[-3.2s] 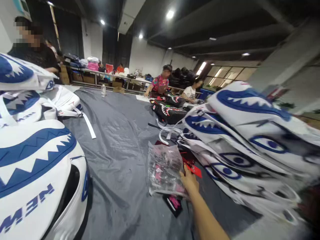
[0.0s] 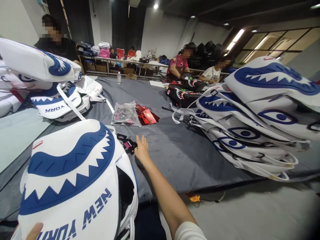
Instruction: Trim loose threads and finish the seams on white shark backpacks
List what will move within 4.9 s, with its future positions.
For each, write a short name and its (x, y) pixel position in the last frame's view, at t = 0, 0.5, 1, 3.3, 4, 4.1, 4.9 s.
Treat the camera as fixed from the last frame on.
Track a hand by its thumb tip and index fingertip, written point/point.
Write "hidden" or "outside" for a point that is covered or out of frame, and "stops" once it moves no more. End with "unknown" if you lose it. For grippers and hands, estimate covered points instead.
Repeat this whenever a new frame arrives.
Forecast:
white shark backpack: hidden (97, 171) (195, 150) (196, 231) (186, 220) (184, 219) (193, 220)
right hand: (136, 151)/(135, 138) (166, 167)/(161, 152) (204, 173)/(198, 162) outside outside outside (233, 215)/(228, 213)

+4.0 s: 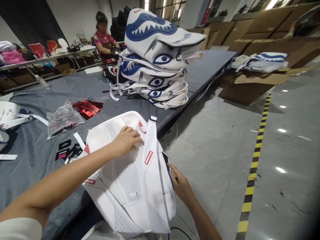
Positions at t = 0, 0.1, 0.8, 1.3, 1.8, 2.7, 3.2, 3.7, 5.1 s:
white shark backpack: (131, 173) (131, 173) (128, 171) (129, 165) (133, 162) (124, 159) (130, 145) (127, 111) (118, 115)
green thread snips: hidden hidden hidden (164, 129) (140, 117) hidden hidden hidden (154, 146)
left hand: (136, 147)/(141, 144) (139, 149)/(142, 145) (135, 143)/(137, 145) (133, 140)/(133, 133) (121, 142)/(124, 141) (116, 143)/(108, 127) (146, 181)/(139, 161) (120, 142)/(123, 137) (126, 139)/(126, 135)
right hand: (169, 171)/(166, 164) (169, 171)/(165, 165) (152, 147)/(152, 147) (136, 133)/(137, 135) (117, 124)/(118, 126) (167, 142)/(159, 135) unknown

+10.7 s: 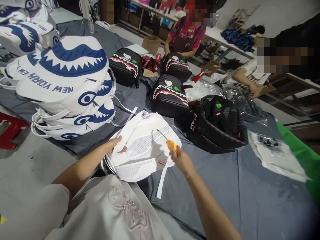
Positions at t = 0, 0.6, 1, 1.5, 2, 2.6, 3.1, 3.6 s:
white shark backpack: (142, 147) (142, 146) (141, 148) (146, 148) (149, 148) (150, 147) (149, 146) (147, 147)
orange air blow gun: hidden (164, 159) (192, 186) (182, 189) (144, 196) (139, 189) (135, 202) (116, 200)
left hand: (122, 135)/(126, 145) (132, 155)/(133, 144) (143, 162)/(144, 158) (153, 173)/(152, 162) (127, 143)/(128, 147) (131, 139)/(135, 148) (131, 137)/(136, 149) (131, 144)/(134, 149)

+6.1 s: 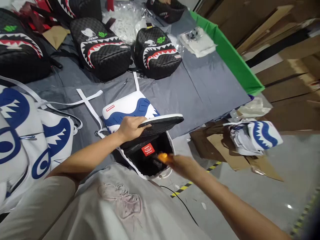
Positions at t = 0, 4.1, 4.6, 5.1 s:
white shark backpack: (140, 133) (166, 107) stops
white shark backpack: (10, 150) (115, 129) (114, 128) (115, 125)
orange air blow gun: (165, 158) (127, 115) (144, 105) (161, 142)
left hand: (153, 127)/(149, 126) (86, 134)/(97, 135) (119, 145)/(114, 132) (119, 138)/(121, 135)
right hand: (162, 155)/(165, 154) (126, 121)/(130, 121) (139, 114)/(145, 114) (162, 138)/(164, 140)

